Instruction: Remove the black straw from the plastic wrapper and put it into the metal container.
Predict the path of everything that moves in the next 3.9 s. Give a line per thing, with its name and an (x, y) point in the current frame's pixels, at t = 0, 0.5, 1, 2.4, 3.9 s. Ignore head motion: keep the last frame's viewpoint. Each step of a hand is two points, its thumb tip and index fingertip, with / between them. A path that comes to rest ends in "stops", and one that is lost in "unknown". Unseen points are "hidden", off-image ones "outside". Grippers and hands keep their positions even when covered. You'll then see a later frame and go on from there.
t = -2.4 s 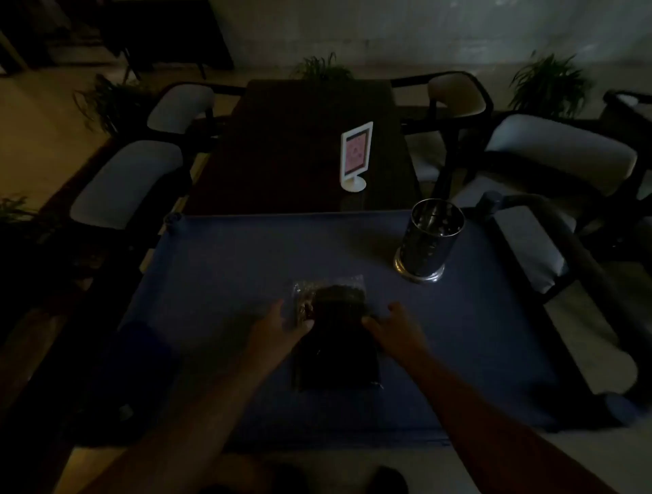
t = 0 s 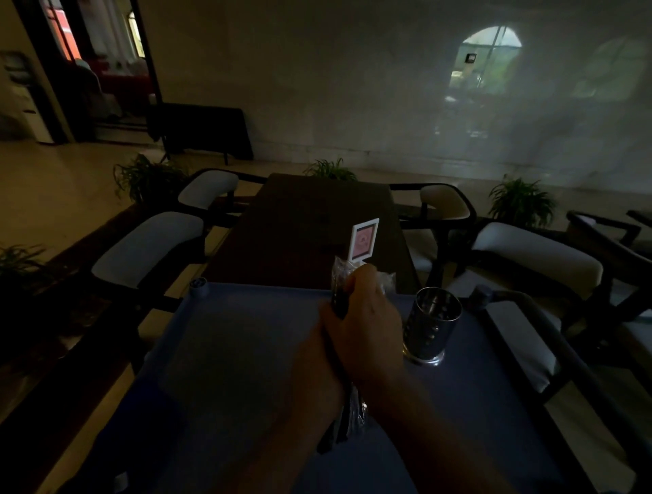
bundle of black straws: (340, 377) (348, 366) (380, 396) (435, 392) (413, 344)
clear plastic wrapper: (352, 351) (359, 356) (390, 371) (434, 357) (413, 317)
right hand: (319, 303)/(343, 291) (365, 284)/(373, 287) (417, 255)/(419, 255) (485, 340)/(476, 337) (424, 319)/(416, 309)

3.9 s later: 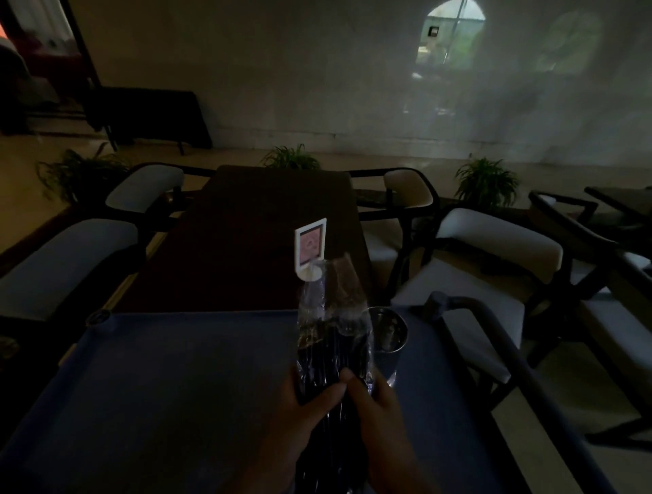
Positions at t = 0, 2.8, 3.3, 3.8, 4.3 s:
bundle of black straws: (334, 407) hidden hidden (394, 335) (389, 329)
clear plastic wrapper: (334, 372) hidden hidden (395, 341) (386, 328)

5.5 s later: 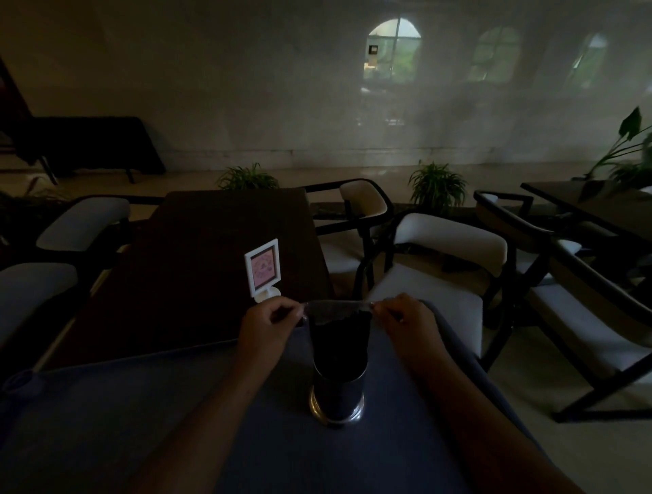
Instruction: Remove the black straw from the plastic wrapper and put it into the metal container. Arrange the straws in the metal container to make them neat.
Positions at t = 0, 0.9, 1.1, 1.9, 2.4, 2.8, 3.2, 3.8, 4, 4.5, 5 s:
clear plastic wrapper: (339, 331) (346, 295) (347, 282) (278, 270) (189, 331) (192, 445) (203, 465) (203, 443) stops
left hand: (299, 311)/(304, 311) (302, 266)/(303, 268) (302, 249)/(303, 249) (179, 197)/(175, 199) (129, 377)/(132, 367) outside outside (278, 391)/(284, 390) (316, 365)/(314, 348) (341, 371)/(322, 335) (332, 357)/(329, 335)
right hand: (375, 307)/(376, 320) (388, 265)/(387, 270) (395, 250)/(394, 255) (316, 190)/(316, 202) (227, 343)/(222, 332) outside outside (320, 411)/(311, 403) (355, 379)/(353, 376) (346, 376)/(348, 338) (337, 357)/(343, 342)

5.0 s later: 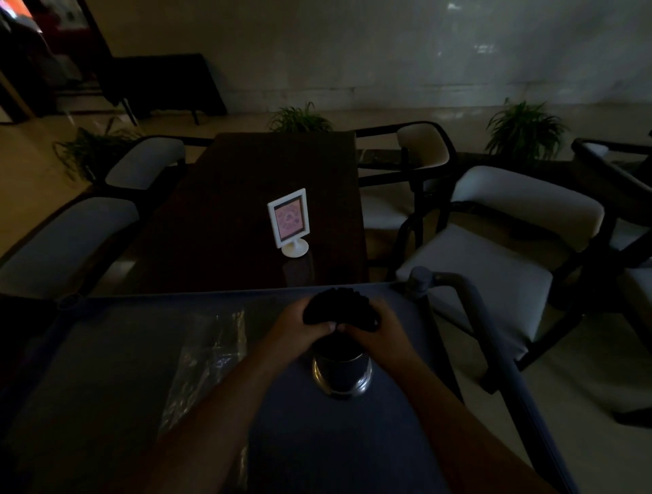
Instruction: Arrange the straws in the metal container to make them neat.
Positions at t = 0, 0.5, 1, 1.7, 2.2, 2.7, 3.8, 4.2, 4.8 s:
bundle of black straws: (340, 318) (342, 317) (363, 304) (357, 279) (290, 323) (247, 308) (389, 306) (410, 316) (361, 314)
left hand: (333, 328)/(333, 303) (336, 327)/(332, 293) (335, 323)/(329, 289) (331, 339)/(335, 309) (265, 288)/(273, 293) (257, 284)/(252, 277) (348, 300)/(353, 270) (308, 325)/(291, 299) (318, 341)/(322, 322)
right hand: (338, 328)/(347, 313) (346, 306)/(354, 295) (384, 260)/(390, 257) (438, 235)/(439, 239) (343, 300)/(338, 294) (344, 307)/(354, 275) (369, 295)/(368, 295) (399, 295)/(393, 300) (350, 309)/(355, 301)

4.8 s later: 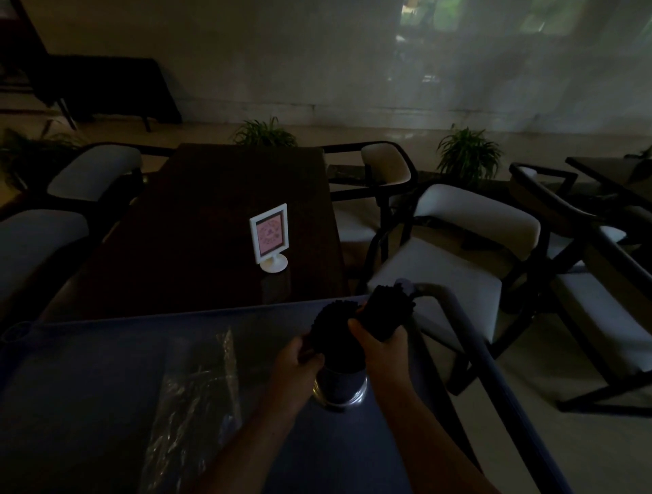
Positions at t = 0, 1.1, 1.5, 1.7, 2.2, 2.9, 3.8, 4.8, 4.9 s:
bundle of black straws: (362, 328) (342, 334) (343, 334) (344, 334) (329, 319) (289, 287) (357, 328) (373, 344) (377, 346)
left hand: (321, 357)/(323, 338) (338, 341)/(330, 316) (341, 329)/(334, 314) (343, 321)/(337, 307) (324, 288)/(314, 267) (249, 254)/(252, 236) (290, 320)/(300, 300) (326, 348)/(333, 360) (330, 349)/(339, 362)
right hand: (352, 323)/(356, 315) (351, 339)/(350, 323) (346, 338)/(347, 322) (350, 342)/(351, 323) (349, 342)/(352, 323) (363, 360)/(364, 356) (404, 280)/(396, 276) (348, 321)/(365, 279) (356, 324)/(365, 310)

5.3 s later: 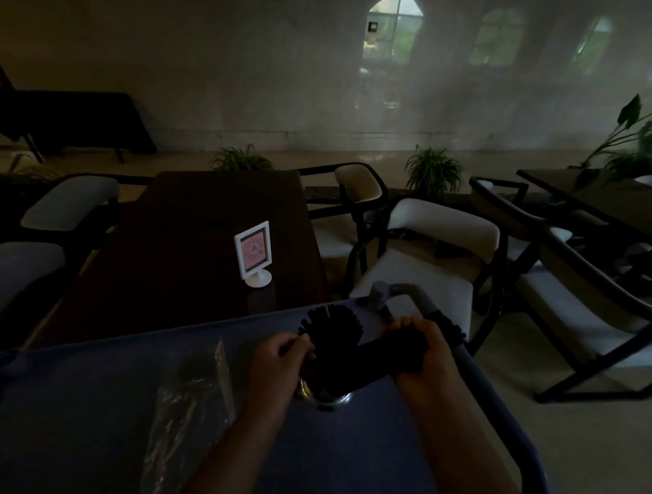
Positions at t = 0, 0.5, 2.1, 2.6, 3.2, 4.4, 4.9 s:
bundle of black straws: (377, 359) (364, 346) (331, 346) (327, 344) (327, 339) (323, 307) (277, 312)
left hand: (307, 336)/(314, 344) (324, 332)/(308, 308) (321, 352)/(311, 321) (319, 348)/(317, 325) (323, 345)/(321, 321) (301, 278)/(321, 262) (294, 283)/(284, 301)
right hand: (405, 315)/(407, 320) (390, 320)/(391, 323) (363, 328)/(345, 328) (340, 340)/(336, 316) (329, 326)/(326, 324) (362, 276)/(345, 275) (352, 303)/(340, 294)

